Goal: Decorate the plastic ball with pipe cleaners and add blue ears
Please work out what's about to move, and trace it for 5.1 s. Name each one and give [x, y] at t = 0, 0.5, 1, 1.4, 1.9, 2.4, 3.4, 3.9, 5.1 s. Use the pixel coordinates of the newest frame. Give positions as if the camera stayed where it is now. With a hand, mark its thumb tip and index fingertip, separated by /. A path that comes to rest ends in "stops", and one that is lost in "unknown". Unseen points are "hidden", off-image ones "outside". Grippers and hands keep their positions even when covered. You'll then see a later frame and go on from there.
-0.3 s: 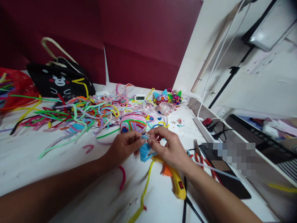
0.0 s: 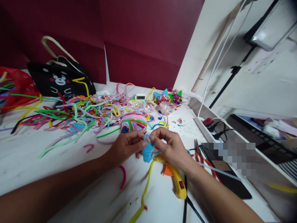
blue pipe cleaner ear: [148, 151] [145, 149] [143, 150] [143, 149] [143, 152] [144, 151] [145, 150] [151, 138] [144, 134]
left hand: [148, 143]/[147, 144] [145, 138]/[144, 143] [146, 140]/[143, 145] [145, 137]/[143, 143] [146, 139]/[143, 145] [146, 138]/[143, 144] [143, 135]/[143, 142] [144, 138]/[144, 140] [143, 135]/[140, 141]
right hand: [151, 138]/[150, 141] [154, 141]/[147, 142] [151, 143]/[146, 144] [151, 141]/[146, 142] [149, 143]/[147, 145] [150, 142]/[147, 143] [150, 142]/[148, 143] [152, 134]/[152, 141] [151, 137]/[152, 133]

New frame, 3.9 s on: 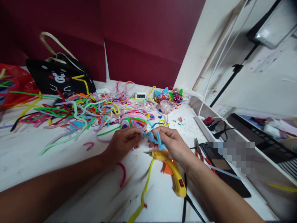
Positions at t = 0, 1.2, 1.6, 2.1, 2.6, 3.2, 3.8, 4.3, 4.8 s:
blue pipe cleaner ear: [151, 137] [144, 132] [144, 131] [144, 132] [144, 130] [143, 131] [143, 133] [146, 130] [146, 130]
left hand: [143, 137]/[144, 138] [143, 133]/[140, 140] [142, 131]/[139, 138] [143, 133]/[139, 140] [142, 132]/[139, 137] [143, 133]/[140, 138] [145, 135]/[140, 140] [144, 134]/[142, 130] [146, 137]/[142, 128]
right hand: [152, 132]/[152, 139] [151, 135]/[152, 131] [151, 139]/[153, 131] [154, 140]/[148, 138] [155, 138]/[149, 131] [147, 136]/[148, 144] [146, 138]/[150, 148] [150, 135]/[153, 143] [149, 134]/[153, 144]

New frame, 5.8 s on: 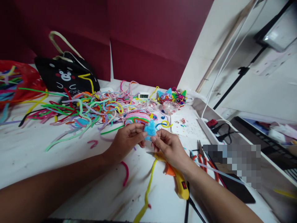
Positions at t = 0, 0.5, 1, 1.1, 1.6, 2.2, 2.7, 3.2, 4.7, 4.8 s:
left hand: [148, 134]/[146, 131] [147, 133]/[142, 132] [146, 131]/[141, 131] [146, 130]/[142, 131] [147, 131]/[144, 132] [149, 134]/[148, 130] [147, 133]/[147, 134] [150, 138]/[151, 138] [148, 135]/[145, 142] [149, 135]/[145, 142]

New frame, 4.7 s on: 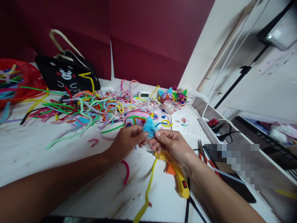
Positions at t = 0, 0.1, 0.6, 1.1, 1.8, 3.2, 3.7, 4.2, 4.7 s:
blue pipe cleaner ear: [149, 128] [149, 128] [150, 129] [150, 129] [151, 129] [151, 131] [151, 131] [153, 130] [155, 131]
right hand: [154, 133]/[153, 139] [155, 133]/[153, 140] [154, 135]/[153, 139] [153, 137]/[152, 140] [153, 134]/[155, 139] [152, 137]/[153, 137] [153, 135]/[155, 136] [152, 138]/[157, 137] [150, 141]/[161, 142]

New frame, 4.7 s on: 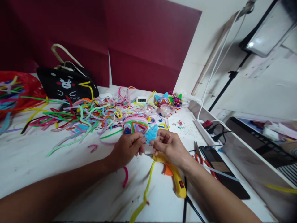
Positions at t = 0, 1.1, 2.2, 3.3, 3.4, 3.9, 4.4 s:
blue pipe cleaner ear: [151, 134] [150, 135] [151, 138] [149, 138] [149, 138] [150, 143] [148, 136]
left hand: [146, 138]/[143, 150] [147, 138]/[143, 148] [148, 142]/[143, 153] [149, 140]/[146, 144] [150, 141]/[146, 144] [151, 145]/[147, 148] [150, 140]/[147, 144]
right hand: [147, 144]/[158, 144] [148, 144]/[156, 144] [148, 139]/[155, 143] [186, 122]/[185, 123] [185, 124]/[184, 126] [170, 140]/[169, 141] [148, 143]/[156, 145]

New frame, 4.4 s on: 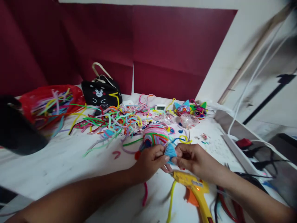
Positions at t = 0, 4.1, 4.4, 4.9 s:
blue pipe cleaner ear: [170, 152] [213, 174] [220, 165] [227, 137]
pale pink pipe cleaner: hidden [155, 93] [161, 99] [169, 108]
left hand: [173, 158]/[169, 160] [154, 91]/[155, 90] [162, 101]/[159, 100] [164, 109]/[166, 107]
right hand: [171, 161]/[180, 164] [217, 177]/[221, 192] [223, 170]/[230, 183] [229, 144]/[233, 149]

